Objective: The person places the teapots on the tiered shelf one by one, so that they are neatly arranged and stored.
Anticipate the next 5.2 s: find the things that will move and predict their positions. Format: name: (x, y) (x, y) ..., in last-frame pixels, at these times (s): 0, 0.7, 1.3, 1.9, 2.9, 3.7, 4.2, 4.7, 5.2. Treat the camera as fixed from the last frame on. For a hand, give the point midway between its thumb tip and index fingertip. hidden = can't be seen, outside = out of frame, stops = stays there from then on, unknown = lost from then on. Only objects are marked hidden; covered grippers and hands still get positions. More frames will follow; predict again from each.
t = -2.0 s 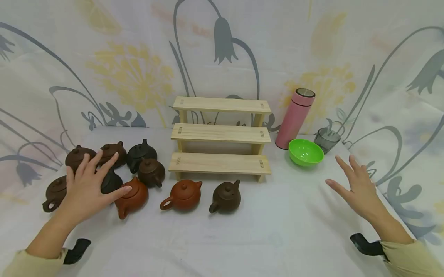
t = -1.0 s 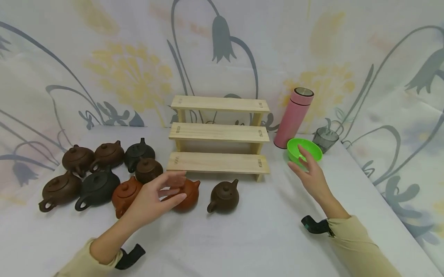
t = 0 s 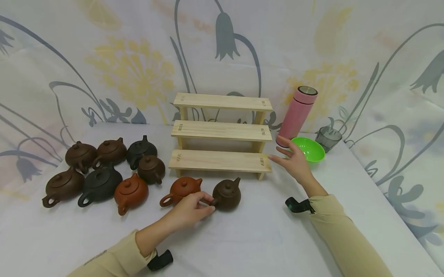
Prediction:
dark brown clay teapot: (227, 195) (230, 195) (231, 180) (232, 148) (250, 97) (258, 94) stops
left hand: (217, 205) (223, 207) (220, 193) (224, 160) (247, 105) (263, 101) (261, 104) (234, 107) (189, 136)
right hand: (274, 146) (270, 149) (270, 149) (269, 150) (267, 163) stops

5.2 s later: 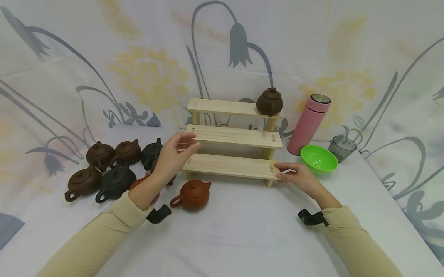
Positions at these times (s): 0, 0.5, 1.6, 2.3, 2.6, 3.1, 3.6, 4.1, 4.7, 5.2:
red clay teapot: (194, 195) (194, 195) (192, 194) (195, 197) (197, 185) (204, 151) (220, 116) (230, 99) (235, 98) (240, 99)
left hand: (200, 140) (182, 172) (180, 201) (181, 199) (183, 189) (191, 157) (208, 122) (223, 105) (231, 103) (242, 107)

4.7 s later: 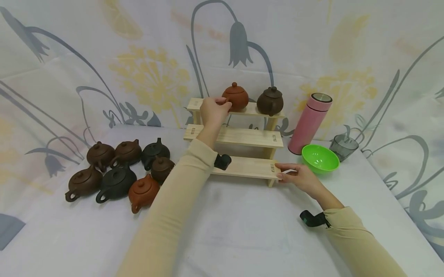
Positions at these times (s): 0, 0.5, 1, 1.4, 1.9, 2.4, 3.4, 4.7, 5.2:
red clay teapot: (143, 192) (143, 192) (143, 192) (143, 192) (143, 192) (143, 192) (139, 193) (135, 182) (153, 151)
left hand: (231, 102) (243, 106) (246, 107) (232, 113) (190, 130) (156, 151) (141, 203) (140, 190) (158, 161)

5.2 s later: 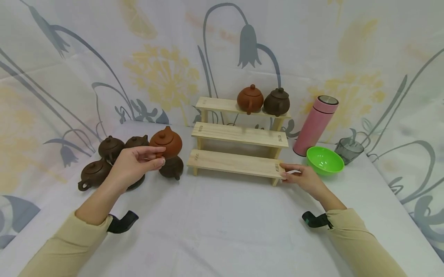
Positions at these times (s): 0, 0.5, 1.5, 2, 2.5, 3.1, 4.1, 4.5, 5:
red clay teapot: (166, 143) (183, 121) (211, 96) (220, 97) stops
left hand: (168, 155) (185, 131) (213, 104) (222, 102) (224, 99) (210, 106) (171, 152) (176, 170) (183, 173)

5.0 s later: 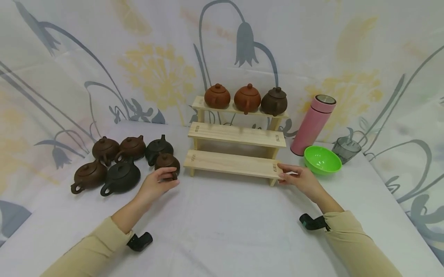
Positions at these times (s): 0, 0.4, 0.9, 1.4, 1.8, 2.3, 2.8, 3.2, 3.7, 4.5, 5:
dark brown clay teapot: (167, 165) (166, 166) (163, 153) (183, 141) (210, 136) (234, 136) (252, 133) (261, 133) (270, 131) stops
left hand: (179, 174) (173, 173) (168, 165) (188, 153) (213, 147) (238, 147) (257, 143) (267, 142) (276, 140) (267, 139) (244, 139)

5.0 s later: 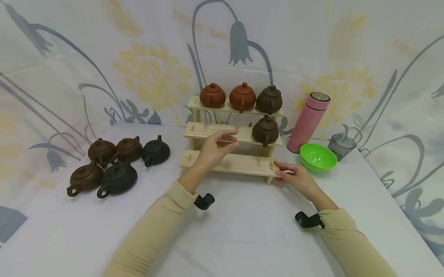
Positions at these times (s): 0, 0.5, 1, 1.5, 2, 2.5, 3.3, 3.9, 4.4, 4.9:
small black clay teapot: (155, 152) (155, 152) (155, 152) (155, 152) (155, 152) (158, 152) (162, 152) (167, 140) (182, 134) (213, 132)
left hand: (240, 138) (210, 141) (183, 144) (163, 151) (156, 155) (160, 159) (163, 158) (168, 148) (181, 143) (212, 142)

